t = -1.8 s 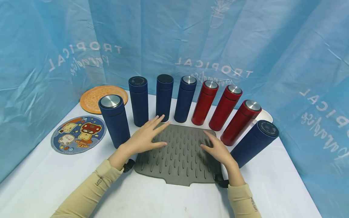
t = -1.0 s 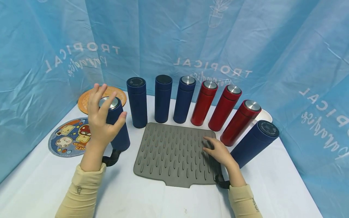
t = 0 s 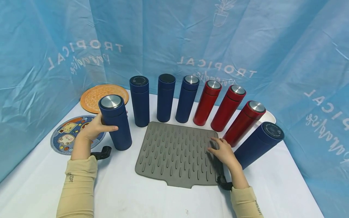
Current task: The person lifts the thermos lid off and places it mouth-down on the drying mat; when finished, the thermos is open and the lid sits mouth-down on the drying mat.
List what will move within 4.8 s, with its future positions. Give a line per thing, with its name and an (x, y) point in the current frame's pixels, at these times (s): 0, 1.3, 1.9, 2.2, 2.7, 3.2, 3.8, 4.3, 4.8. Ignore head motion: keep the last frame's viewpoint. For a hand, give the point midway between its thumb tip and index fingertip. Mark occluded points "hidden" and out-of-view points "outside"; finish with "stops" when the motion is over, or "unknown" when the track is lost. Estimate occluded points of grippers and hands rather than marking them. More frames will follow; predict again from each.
navy blue thermos body: (118, 127) (139, 119) (160, 120) (156, 124) (157, 128) (157, 130) stops
navy lid with silver top: (112, 104) (135, 97) (182, 115) (186, 121) (191, 130) (191, 132) stops
left hand: (117, 117) (139, 112) (166, 121) (168, 124) (171, 130) (172, 132) stops
right hand: (206, 143) (206, 144) (204, 136) (199, 125) (190, 122) (187, 124) (186, 125) (185, 128) (185, 129)

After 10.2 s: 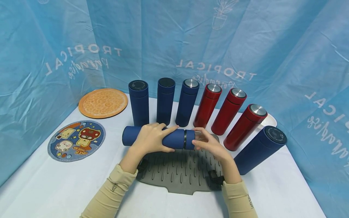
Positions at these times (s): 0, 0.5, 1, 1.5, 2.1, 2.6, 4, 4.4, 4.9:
navy blue thermos body: (154, 137) (154, 138) (154, 138) (154, 138) (154, 138) (154, 138) (132, 131) (127, 131) (126, 131)
navy lid with silver top: (190, 140) (191, 140) (191, 140) (191, 141) (191, 141) (191, 141) (201, 135) (201, 135) (197, 135)
left hand: (172, 139) (173, 139) (173, 139) (173, 139) (172, 139) (173, 139) (133, 122) (125, 120) (123, 120)
right hand: (188, 135) (190, 130) (188, 136) (189, 131) (187, 138) (190, 133) (199, 130) (199, 130) (194, 130)

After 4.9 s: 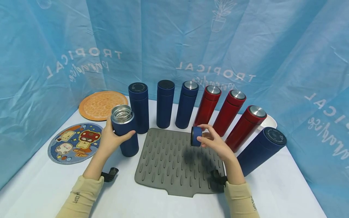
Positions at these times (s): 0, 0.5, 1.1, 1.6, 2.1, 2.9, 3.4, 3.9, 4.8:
navy lid with silver top: (197, 136) (175, 131) (159, 132) (156, 134) (155, 135) (154, 135) (157, 136) stops
right hand: (194, 132) (169, 128) (154, 129) (152, 132) (150, 134) (149, 133) (164, 127) (185, 129) (205, 139)

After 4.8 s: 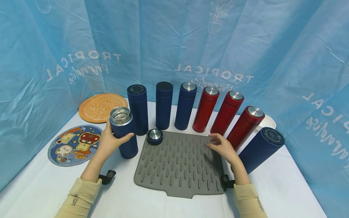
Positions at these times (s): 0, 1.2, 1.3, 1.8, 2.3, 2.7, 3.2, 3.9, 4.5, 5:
navy blue thermos body: (140, 114) (140, 114) (140, 114) (140, 114) (140, 114) (140, 114) (140, 111) (140, 111) (144, 108) (152, 112)
navy lid with black top: (137, 92) (137, 92) (137, 92) (137, 92) (137, 92) (137, 92) (136, 92) (136, 92) (141, 88) (150, 91)
left hand: (121, 123) (113, 112) (113, 107) (151, 115) (161, 111) (146, 105) (137, 104) (135, 105) (139, 101) (148, 103)
right hand: (204, 140) (205, 148) stops

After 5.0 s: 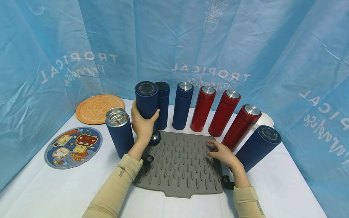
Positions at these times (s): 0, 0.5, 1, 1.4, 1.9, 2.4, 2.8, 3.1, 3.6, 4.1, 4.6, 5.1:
navy blue thermos body: (148, 112) (161, 120) (166, 128) (163, 133) (163, 137) stops
navy lid with black top: (146, 91) (161, 97) (184, 119) (192, 130) (196, 139) (197, 143) (197, 143) (197, 144) (195, 144) (197, 145) stops
left hand: (144, 104) (158, 113) (171, 126) (173, 132) (176, 140) (176, 141) (176, 143) (175, 143) (174, 143) (177, 144) stops
right hand: (203, 147) (203, 147) (203, 147) (204, 136) (199, 133) (193, 138) (193, 139) (192, 142) (191, 143) (195, 139) (196, 141) (195, 143)

